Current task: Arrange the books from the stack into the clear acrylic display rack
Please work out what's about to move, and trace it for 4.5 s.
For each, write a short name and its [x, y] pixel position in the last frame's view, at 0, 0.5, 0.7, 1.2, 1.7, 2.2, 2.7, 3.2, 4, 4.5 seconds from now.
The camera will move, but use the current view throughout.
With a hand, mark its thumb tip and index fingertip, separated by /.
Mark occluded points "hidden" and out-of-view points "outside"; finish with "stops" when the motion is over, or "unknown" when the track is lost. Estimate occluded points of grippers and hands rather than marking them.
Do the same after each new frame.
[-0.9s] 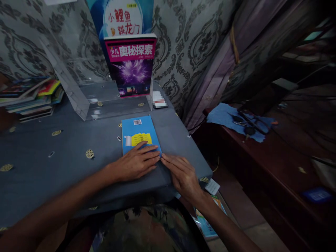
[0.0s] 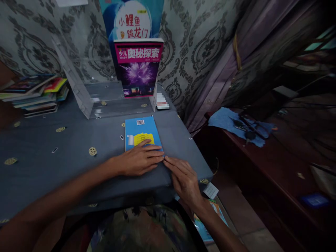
blue book with yellow heart: [143, 138] [143, 138] [143, 138] [143, 138] [143, 138] [143, 140] [148, 140] [154, 120] [140, 139] [139, 142]
left hand: [157, 166]/[165, 161] [153, 172]/[160, 163] [148, 171]/[153, 162] [133, 173]/[141, 163] [118, 157]/[129, 152] [130, 152]/[138, 149] [137, 150]/[143, 137] [137, 110]/[133, 123] [130, 124]/[129, 127] [131, 128]/[133, 123]
right hand: [173, 169]/[160, 161] [169, 169]/[156, 162] [164, 172]/[152, 166] [151, 175]/[137, 171] [139, 173]/[127, 171] [149, 142]/[142, 135] [152, 133]/[147, 131] [182, 114]/[162, 118] [154, 132]/[152, 130] [158, 129]/[154, 129]

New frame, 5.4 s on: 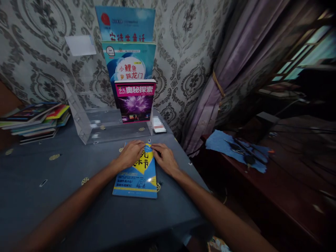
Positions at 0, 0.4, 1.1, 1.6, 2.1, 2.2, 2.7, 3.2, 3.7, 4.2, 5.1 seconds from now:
left hand: [144, 147]/[148, 147] [148, 150]/[153, 145] [150, 152]/[153, 149] [152, 154]/[155, 154] [151, 152]/[153, 149] [151, 152]/[152, 148] [150, 153]/[152, 150] [151, 161]/[154, 160] [145, 189]/[155, 186] [144, 205]/[155, 200] [134, 179]/[141, 178]
right hand: [153, 150]/[147, 147] [154, 150]/[148, 144] [156, 152]/[148, 148] [157, 154]/[149, 151] [155, 154]/[149, 147] [155, 154]/[149, 146] [157, 156]/[149, 147] [162, 168]/[148, 160] [164, 193]/[148, 184] [164, 203]/[149, 196] [155, 187]/[146, 177]

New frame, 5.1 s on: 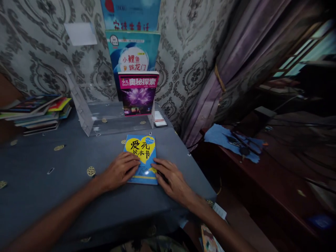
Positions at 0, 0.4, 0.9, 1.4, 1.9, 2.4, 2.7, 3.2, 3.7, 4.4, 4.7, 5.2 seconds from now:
blue book with yellow heart: [139, 158] [139, 158] [140, 157] [142, 159] [130, 151] [131, 156] [127, 151] [131, 151] [131, 150] [130, 137] [130, 135] [130, 134]
left hand: [138, 167]/[144, 166] [128, 153]/[128, 142] [127, 145]/[126, 138] [132, 150]/[132, 143] [119, 142]/[119, 137] [122, 144]/[124, 141] [118, 143]/[119, 139] [122, 142]/[120, 139] [124, 148]/[121, 137] [121, 144]/[121, 134] [119, 143]/[120, 132] [120, 140]/[118, 128]
right hand: [157, 174]/[149, 166] [146, 146]/[145, 138] [146, 140]/[144, 134] [147, 139]/[148, 130] [142, 140]/[137, 143] [143, 148]/[136, 145] [143, 139]/[135, 144] [139, 147]/[136, 147] [140, 147]/[137, 149] [142, 142]/[138, 133] [142, 139]/[137, 132] [142, 136]/[137, 129]

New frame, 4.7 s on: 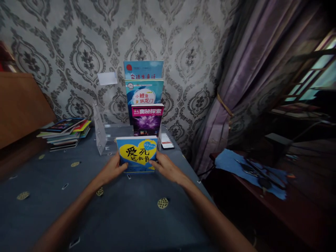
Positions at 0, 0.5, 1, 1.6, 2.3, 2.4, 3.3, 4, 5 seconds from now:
blue book with yellow heart: [138, 157] [138, 154] [139, 148] [141, 132] [148, 115] [149, 115] [147, 116] [147, 119] [146, 121]
left hand: [127, 163]/[129, 153] [128, 160]/[127, 149] [130, 154]/[129, 146] [132, 139]/[132, 129] [135, 121]/[132, 109] [135, 121]/[132, 108] [137, 123]/[135, 118] [137, 126]/[133, 124] [134, 125]/[133, 123]
right hand: [149, 161]/[144, 154] [149, 158]/[144, 151] [150, 154]/[148, 147] [154, 138]/[151, 132] [156, 120]/[155, 112] [156, 120]/[155, 113] [158, 121]/[158, 114] [159, 122]/[157, 122] [158, 124]/[157, 123]

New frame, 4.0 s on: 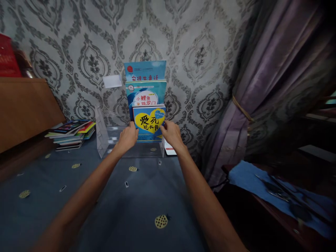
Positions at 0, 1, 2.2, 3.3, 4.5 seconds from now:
left hand: [137, 130]/[134, 127] [135, 129]/[134, 127] [125, 156]/[133, 150] [127, 167]/[131, 166] [121, 166]/[123, 167]
right hand: [161, 126]/[160, 126] [161, 128]/[160, 127] [156, 125]/[155, 128] [131, 166]/[128, 163] [132, 167]/[129, 168]

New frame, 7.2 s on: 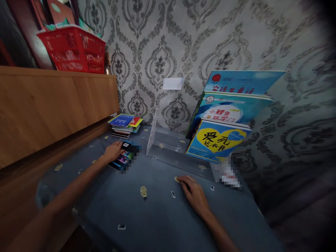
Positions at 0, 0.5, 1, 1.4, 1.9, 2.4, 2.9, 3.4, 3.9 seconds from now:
black book with colorful pictures: [123, 156] [125, 164] [139, 183] [156, 195] [160, 197] [175, 199] [177, 198] stops
left hand: [123, 149]/[124, 146] [122, 158]/[124, 152] [133, 180]/[134, 168] [151, 190]/[151, 177] [148, 169]/[153, 168] [158, 168]/[162, 170] [162, 173]/[168, 172] [163, 174]/[170, 174] [166, 176]/[172, 174]
right hand: [181, 181]/[175, 180] [181, 182]/[175, 181] [181, 183]/[174, 180] [181, 182]/[175, 179] [181, 182]/[175, 178] [189, 180]/[184, 175] [178, 183]/[173, 175] [174, 184]/[170, 174] [176, 184]/[174, 175]

